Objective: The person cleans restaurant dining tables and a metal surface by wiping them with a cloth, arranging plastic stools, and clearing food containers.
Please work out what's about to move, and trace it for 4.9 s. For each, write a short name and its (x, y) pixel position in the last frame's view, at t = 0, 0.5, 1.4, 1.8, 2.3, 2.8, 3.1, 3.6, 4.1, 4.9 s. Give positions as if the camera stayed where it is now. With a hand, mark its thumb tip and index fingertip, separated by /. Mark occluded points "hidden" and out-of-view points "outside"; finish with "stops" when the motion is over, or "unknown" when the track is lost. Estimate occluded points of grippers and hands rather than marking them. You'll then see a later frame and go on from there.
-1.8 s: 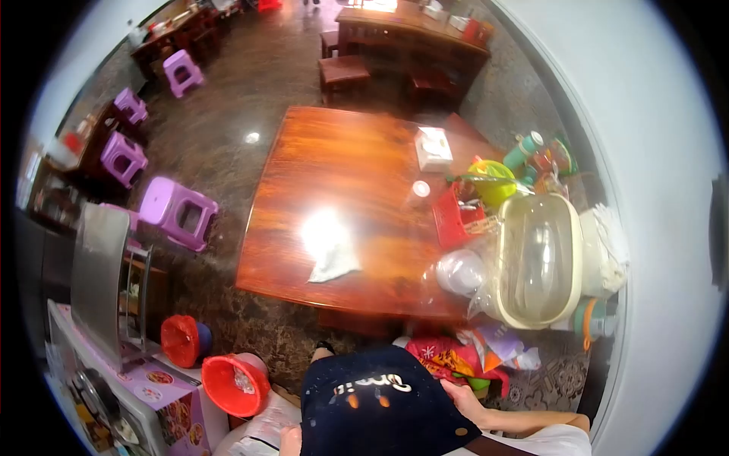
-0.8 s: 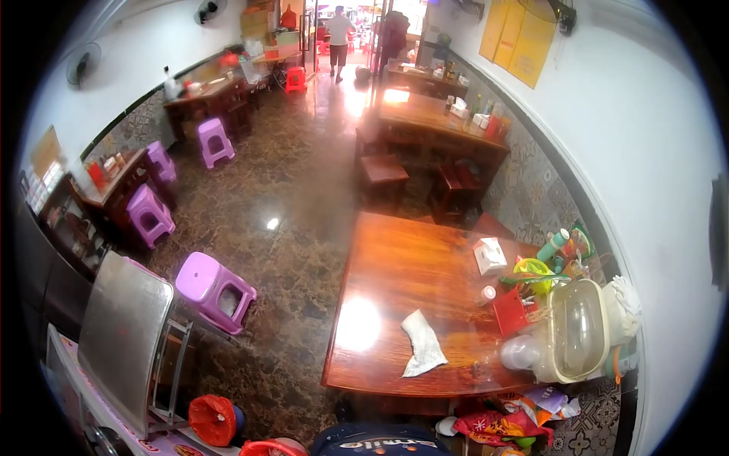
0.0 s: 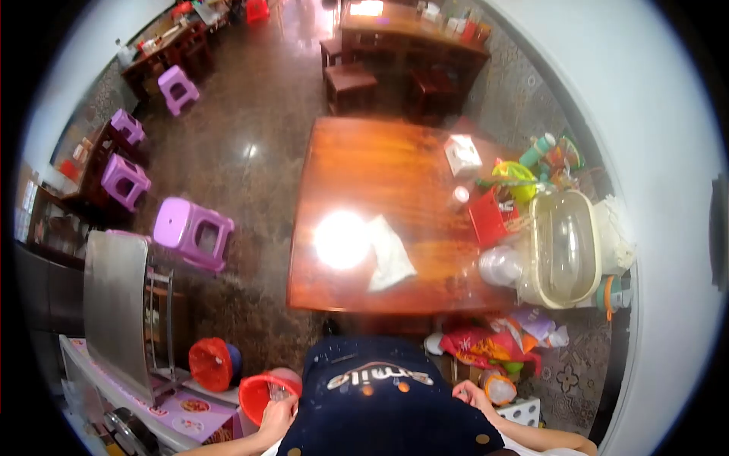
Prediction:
white wiping cloth: (388, 255) (388, 255) (403, 260) (394, 268) (412, 225) (420, 224) (422, 215) stops
green-edged food pouch: (506, 182) (506, 182) (506, 182) (506, 182) (506, 182) (521, 183) (492, 139) (433, 110) (396, 117) (413, 117)
clear bag of plastic containers: (500, 266) (500, 266) (500, 266) (500, 266) (500, 266) (500, 266) (500, 266) (507, 264) (523, 149) (502, 169)
left hand: (298, 407)/(294, 409) (311, 417)/(304, 414) (224, 331)/(225, 329) (269, 259)/(270, 255) (405, 183)/(408, 177) (493, 177)/(500, 170) (473, 145)/(471, 152) (411, 121)/(413, 121) (371, 128)/(373, 127) (387, 126)/(389, 128)
right hand: (450, 403)/(455, 398) (455, 372)/(452, 364) (416, 247)/(418, 241) (397, 265)/(404, 253) (405, 215)/(414, 203) (410, 209)/(414, 198) (454, 245)/(464, 249) (522, 273)/(529, 276) (544, 142)/(548, 141) (522, 170)/(533, 171)

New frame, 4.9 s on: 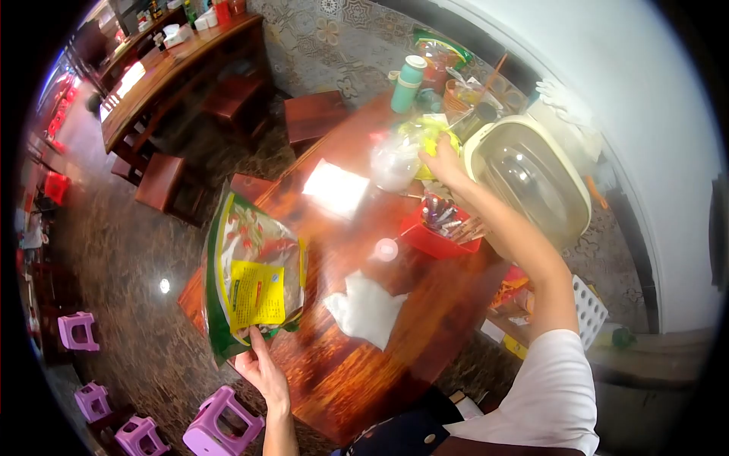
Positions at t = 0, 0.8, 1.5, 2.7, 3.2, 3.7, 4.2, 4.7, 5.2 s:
green-edged food pouch: (255, 271) (556, 132) (268, 338) (338, 311) (550, 103) (462, 95) (448, 128) stops
clear bag of plastic containers: (396, 161) (416, 175) (397, 159) (389, 163) stops
yellow plastic colander: (432, 146) (432, 146) (432, 152) (564, 118) stops
left hand: (253, 332)/(254, 323) (394, 335)/(389, 306) (258, 361)/(290, 337) (304, 348)/(335, 316) (389, 282)/(401, 263) (338, 343)/(342, 340) (339, 316)/(340, 312) (352, 321)/(350, 315) (350, 309)/(344, 298)
right hand: (425, 148)/(437, 134) (571, 176)/(556, 168) (449, 129)/(449, 125) (587, 149)/(589, 140) (584, 126)/(567, 124) (460, 107)/(460, 102) (442, 198)/(446, 185) (429, 228)/(427, 206) (389, 248)/(379, 230)

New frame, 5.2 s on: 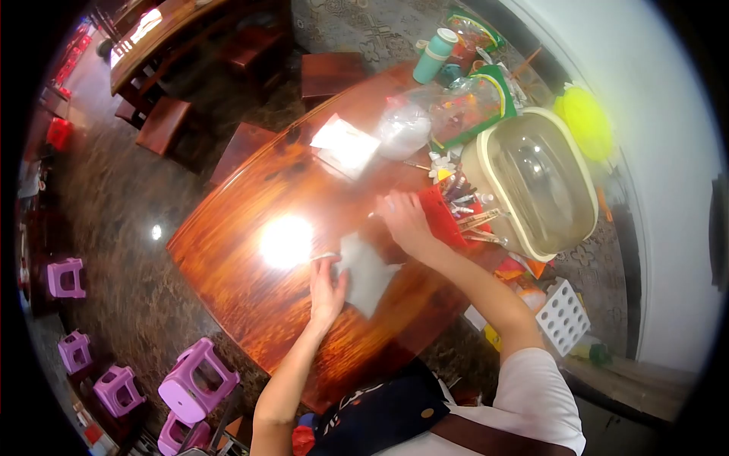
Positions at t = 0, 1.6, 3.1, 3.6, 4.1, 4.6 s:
white wiping cloth: (366, 274) (301, 164) (225, 271) (255, 201) (340, 299) (317, 377)
white tissue box: (344, 147) (243, 267) (385, 183) stops
small white-lidded toothpick jar: (384, 210) (421, 168) stops
left hand: (343, 272)/(338, 260) (218, 280)/(213, 280) (257, 342)/(225, 335) (253, 341)/(226, 331) (260, 335)/(243, 320) (269, 341)/(251, 324)
right hand: (392, 214)/(384, 194) (285, 169)/(283, 167) (225, 286)/(206, 284) (248, 213)/(244, 198) (335, 312)/(328, 288) (312, 386)/(308, 372)

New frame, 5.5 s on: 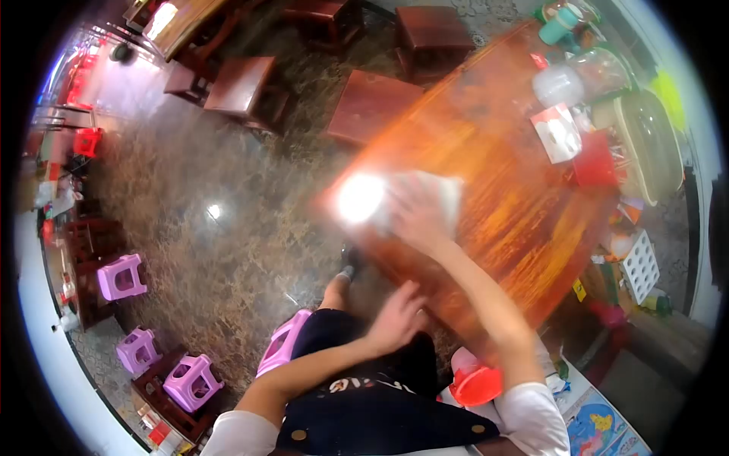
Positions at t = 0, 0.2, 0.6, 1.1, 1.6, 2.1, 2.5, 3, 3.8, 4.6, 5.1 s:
white wiping cloth: (426, 203) (336, 192) (507, 350) (510, 353) (505, 352) (496, 356) (497, 359) (496, 356) (509, 349) (595, 224) (535, 230)
left hand: (420, 317)/(424, 298) (340, 278)/(339, 268) (315, 219)/(311, 207) (330, 219)/(330, 190) (328, 211)/(326, 187) (337, 219)/(324, 192) (338, 226)/(326, 201) (340, 223)/(327, 197) (335, 225)/(323, 201) (347, 227)/(330, 195) (343, 223)/(330, 197)
right hand: (394, 218)/(385, 192) (323, 218)/(314, 195) (504, 346)/(514, 336) (508, 350)/(508, 362) (504, 347)/(500, 359) (506, 353)/(505, 366) (509, 354)/(505, 364) (505, 352)/(503, 365) (517, 339)/(515, 328) (589, 214)/(603, 222) (522, 213)/(534, 211)

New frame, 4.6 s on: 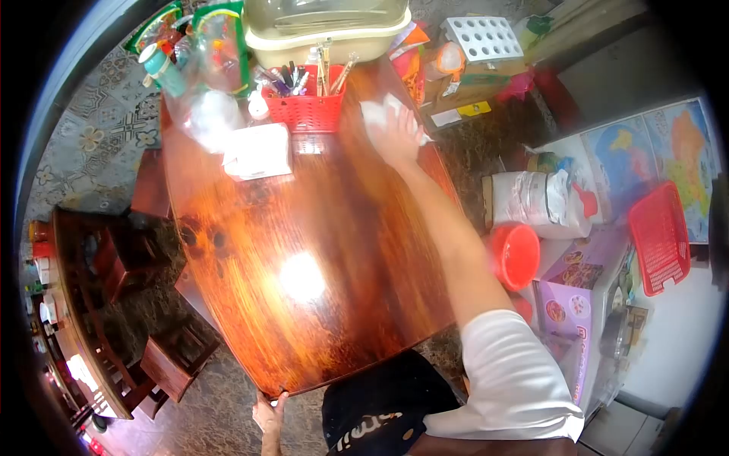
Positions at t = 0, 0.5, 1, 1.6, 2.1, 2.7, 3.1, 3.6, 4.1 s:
white wiping cloth: (391, 123) (350, 238) (462, 304) (412, 411) (511, 442) (549, 403) (570, 398) outside (562, 417)
left hand: (288, 395)/(262, 391) (285, 395)/(263, 393) (265, 415)/(265, 421) (397, 421)/(393, 401) (519, 435)/(520, 433) (555, 362)/(554, 362) (566, 390)/(571, 391) stops
right hand: (374, 128)/(394, 109) (326, 246)/(330, 229) (476, 306)/(468, 290) (432, 413)/(420, 404) (513, 447)/(513, 440) (547, 401)/(553, 402) (571, 394)/(575, 393) outside (567, 413)/(567, 417)

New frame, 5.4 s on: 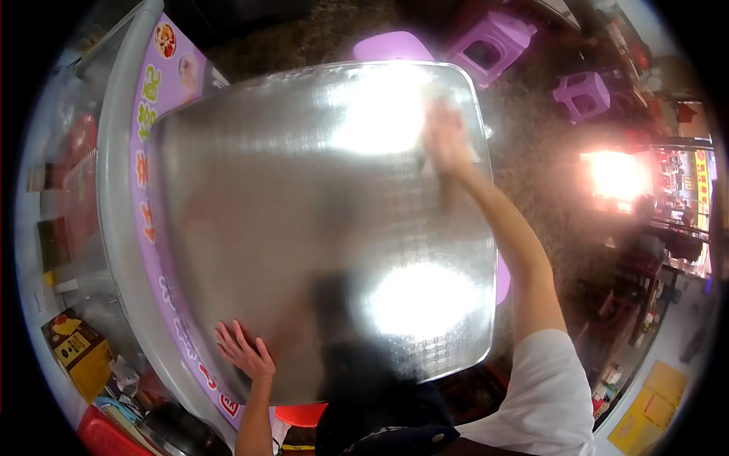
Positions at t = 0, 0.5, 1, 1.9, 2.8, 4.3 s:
white wiping cloth: (447, 139) (457, 86) (459, 257) (465, 345) (450, 178) (623, 349)
left hand: (257, 339)/(233, 323) (257, 336)/(234, 321) (258, 340)/(236, 326) (257, 343)/(234, 332) (258, 356)/(233, 343) unknown
right hand: (428, 118)/(432, 97) (437, 87)/(445, 65) (432, 260)/(449, 237) (453, 340)/(476, 330) (433, 165)/(453, 140) (635, 340)/(631, 331)

